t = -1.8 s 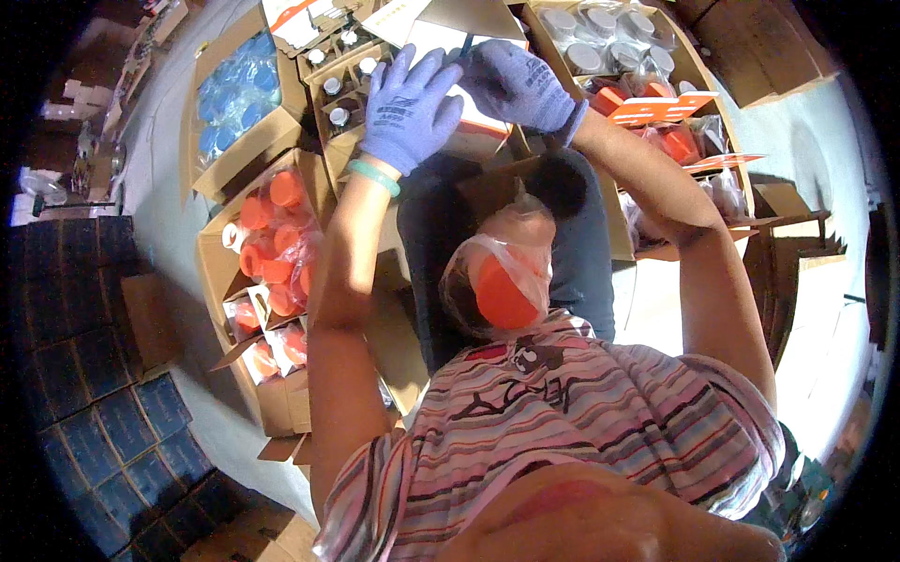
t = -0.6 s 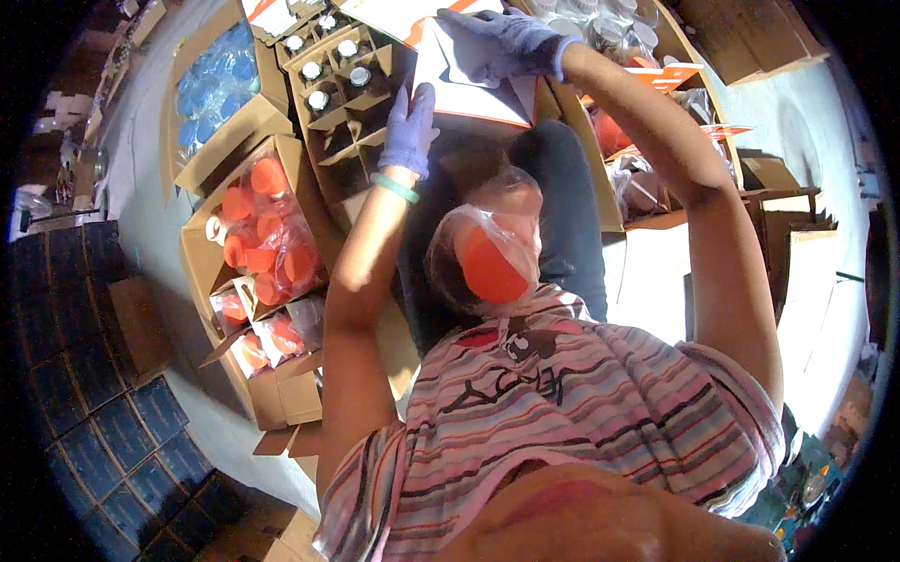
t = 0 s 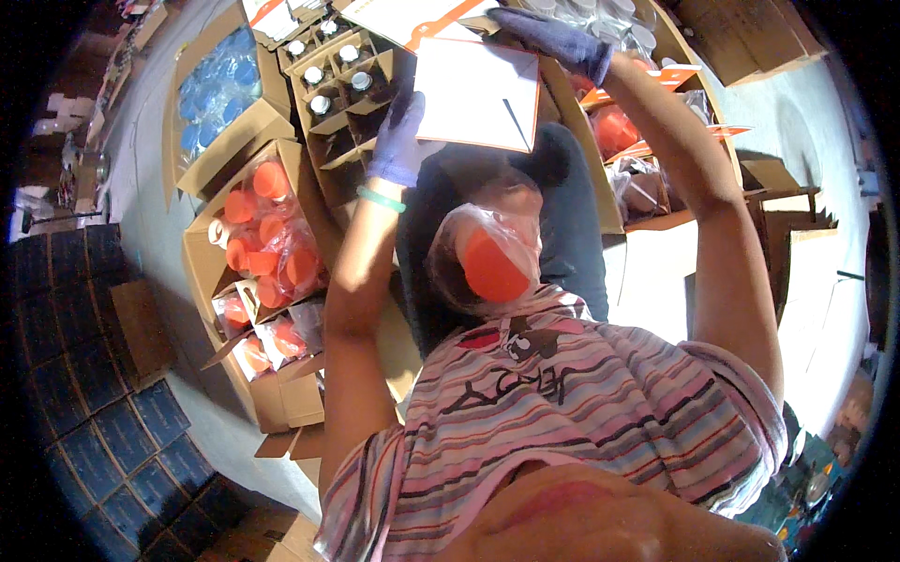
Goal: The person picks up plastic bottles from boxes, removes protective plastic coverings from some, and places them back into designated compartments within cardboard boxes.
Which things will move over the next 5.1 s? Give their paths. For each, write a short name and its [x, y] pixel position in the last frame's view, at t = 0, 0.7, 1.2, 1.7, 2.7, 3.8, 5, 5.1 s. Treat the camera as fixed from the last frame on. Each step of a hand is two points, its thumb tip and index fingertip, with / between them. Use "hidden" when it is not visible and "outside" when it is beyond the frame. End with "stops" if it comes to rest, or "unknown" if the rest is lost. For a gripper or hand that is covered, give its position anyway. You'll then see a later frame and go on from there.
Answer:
orange and white product box: [475, 93] [337, 30] [475, 66] [487, 85] [436, 105] [407, 143] [451, 149] [456, 153]
plastic-wrapped pink thermos with orange cap: [494, 247] [494, 247] [494, 247] [494, 247] [494, 247] [417, 36] [427, 156] [430, 153]
left hand: [430, 103]/[427, 89] [303, 92]/[337, 36] [433, 135]/[434, 100] [415, 54]/[410, 53] [427, 123]/[447, 80] [497, 141]/[492, 123] [300, 203]/[295, 195] [267, 238]/[253, 239]
right hand: [494, 28]/[479, 33] [551, 82]/outside [557, 4]/[526, 4] outside [514, 113]/[503, 79] outside [486, 187]/[452, 153] [488, 180]/[454, 153]

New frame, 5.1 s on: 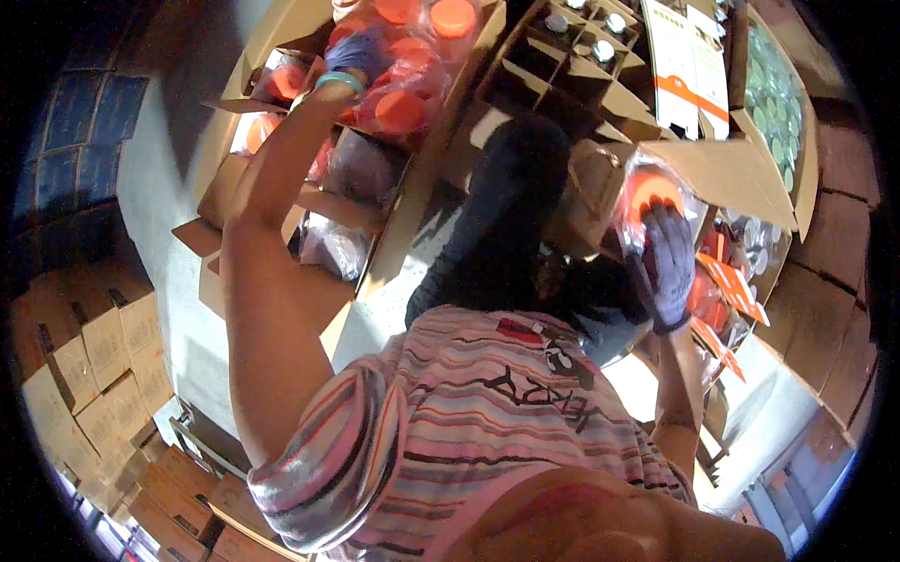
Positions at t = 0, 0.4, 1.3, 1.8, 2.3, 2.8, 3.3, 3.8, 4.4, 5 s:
orange and white product box: [633, 200] [640, 197] [643, 181] stops
plastic-wrapped pink thermos with orange cap: [654, 204] [675, 182] [690, 156] [687, 154] [682, 144] [688, 155] [684, 150] [681, 147] [678, 148] [683, 155]
left hand: [399, 57]/[383, 43] [379, 80]/[360, 44] [335, 52]/[332, 56] [381, 74]/[371, 69] [361, 58]/[349, 55] [365, 55]/[349, 54] [342, 59]/[334, 55] [360, 112]/[362, 82] [362, 79]/[342, 59] [381, 46]/[377, 43]
right hand: [640, 250]/[650, 213] [671, 238]/[682, 203] [706, 202]/[711, 179] [698, 207]/[705, 183] [704, 195]/[701, 178] [703, 209]/[703, 188] [693, 211]/[703, 184] [691, 207]/[702, 180] [695, 204]/[700, 179] [689, 214]/[698, 189]

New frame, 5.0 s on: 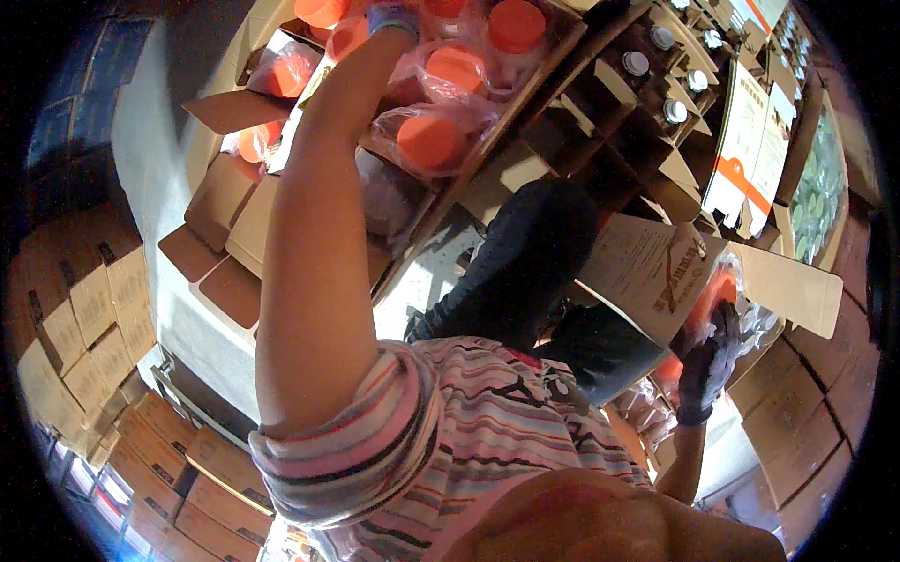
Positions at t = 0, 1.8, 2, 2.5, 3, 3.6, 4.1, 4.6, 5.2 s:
orange and white product box: [661, 278] [369, 55] [374, 69] [331, 83] hidden hidden hidden hidden hidden
pink thermos shell with orange cap: hidden [118, 271] [126, 267] [149, 269] [152, 268] [543, 293] [659, 340] [625, 441] [637, 398]
clear plastic bag: hidden [120, 249] [132, 244] [159, 251] [163, 252] [592, 276] [632, 350] [629, 405] [667, 343]
left hand: [409, 28]/[405, 22] [71, 308]/[55, 295] [81, 301]/[65, 289] [101, 312]/[92, 298] [109, 308]/[92, 288] [514, 416]/[606, 457] [617, 298]/[624, 260] [586, 440]/[672, 436] [562, 383]/[611, 301]
right hand: [698, 331]/[717, 312] [359, 74]/[355, 53] [369, 111]/[362, 88] [352, 136]/[341, 110] [302, 94]/[299, 63] [583, 283]/[634, 222] [676, 393]/[700, 372] [645, 405]/[653, 391] [690, 355]/[702, 340]

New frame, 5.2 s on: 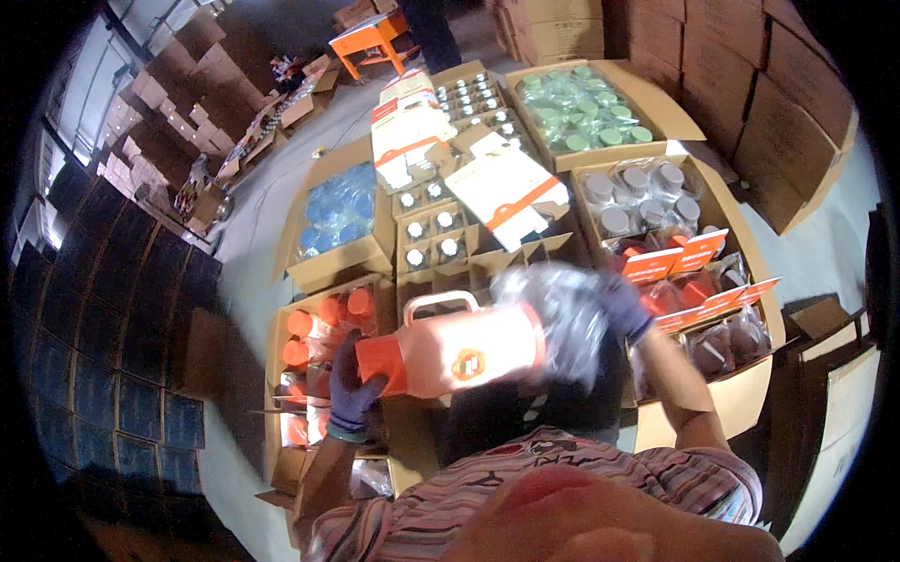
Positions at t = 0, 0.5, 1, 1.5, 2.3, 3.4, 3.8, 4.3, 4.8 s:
pink thermos shell with orange cap: [453, 353] [446, 354] [505, 389] [483, 382] [523, 412] stops
orange thermos base ring: [536, 339] [503, 321] [567, 370] [519, 374] [460, 343] [497, 325] [514, 346] [519, 343] [507, 336]
left hand: [386, 380]/[351, 333] [386, 390]/[362, 368] [435, 410]/[427, 382] [458, 377]/[466, 368] [463, 345]/[474, 325] [468, 373]/[487, 363] [451, 319]/[462, 315] [467, 320]/[454, 306] [428, 273]/[417, 255]
right hand: [583, 299]/[580, 283] [515, 418]/[514, 414] [559, 367]/[558, 319] [517, 402]/[515, 339] [482, 388]/[452, 312] [502, 344]/[506, 275] [514, 363]/[497, 335] [530, 364]/[514, 337] [518, 362]/[501, 332]

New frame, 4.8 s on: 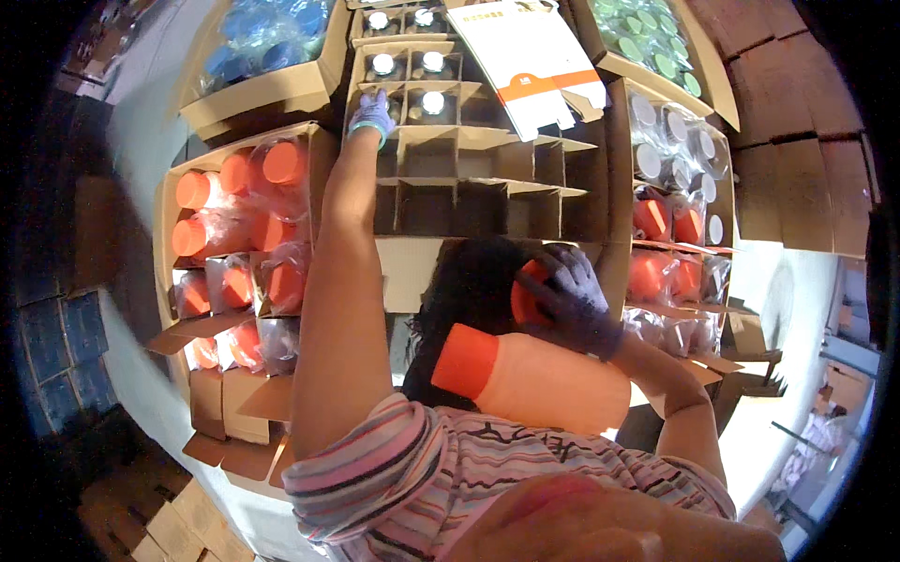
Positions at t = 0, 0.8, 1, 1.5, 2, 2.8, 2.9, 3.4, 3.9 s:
pink thermos shell with orange cap: [534, 378] [534, 378] [534, 378] [534, 378] [534, 378] [486, 366] [497, 379] [489, 364] [501, 372]
orange thermos base ring: [540, 294] [543, 298] [555, 311] [599, 403] stops
silver glass thermos liner: [380, 107] [398, 120] [477, 197] [604, 427] [654, 468] [644, 402] [624, 415] hidden hidden
left hand: [391, 120]/[380, 91] [323, 99]/[310, 84] [296, 162]/[320, 162] [427, 263]/[424, 242] [472, 347]/[473, 294] [408, 375]/[433, 358] [421, 390]/[445, 365] [421, 382]/[416, 320] [433, 397]/[417, 326]
right hand: [535, 320]/[527, 278] [531, 280]/[533, 244] [526, 302]/[545, 243] [588, 386]/[647, 265] [648, 372]/[666, 296] [674, 400]/[685, 361] [642, 400]/[659, 353] [575, 402]/[567, 370] [579, 407]/[578, 376]

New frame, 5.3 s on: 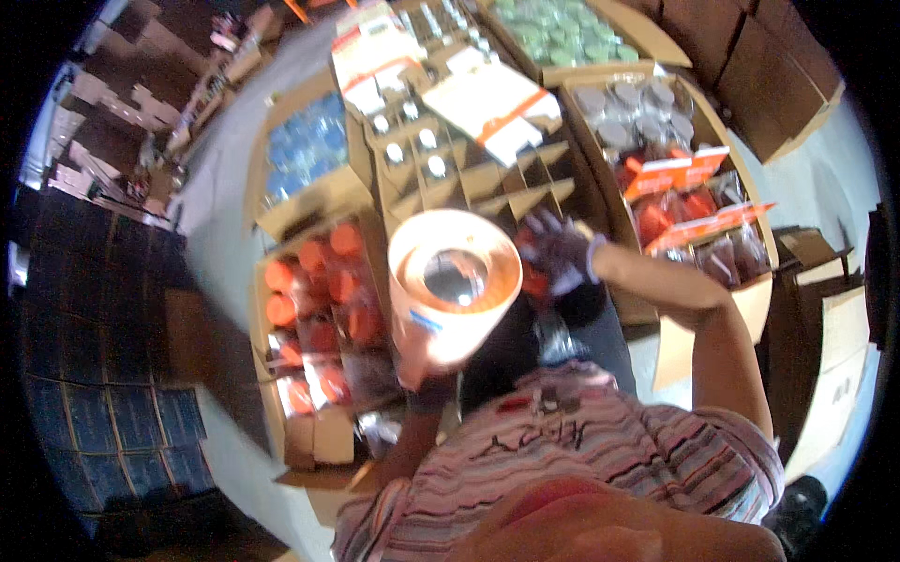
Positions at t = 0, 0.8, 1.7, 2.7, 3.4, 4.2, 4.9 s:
pink thermos shell with orange cap: [447, 292] [498, 283] [485, 270] [496, 265] [499, 244] [509, 247] [491, 254]
orange thermos base ring: [537, 267] [524, 243] [558, 223] [597, 244] [599, 228] [561, 228] [586, 230]
left hand: [431, 333]/[445, 313] [415, 330]/[431, 310] [376, 318]/[391, 295] [380, 289]/[398, 270] [346, 266]/[364, 239] [411, 296]/[406, 256] [405, 298]/[416, 273]
right hand: [555, 293]/[520, 248] [568, 277]/[509, 187] [556, 211]/[527, 147] [590, 263]/[583, 184] [600, 194]/[554, 180] [590, 255]/[576, 208] [570, 215]/[563, 220]

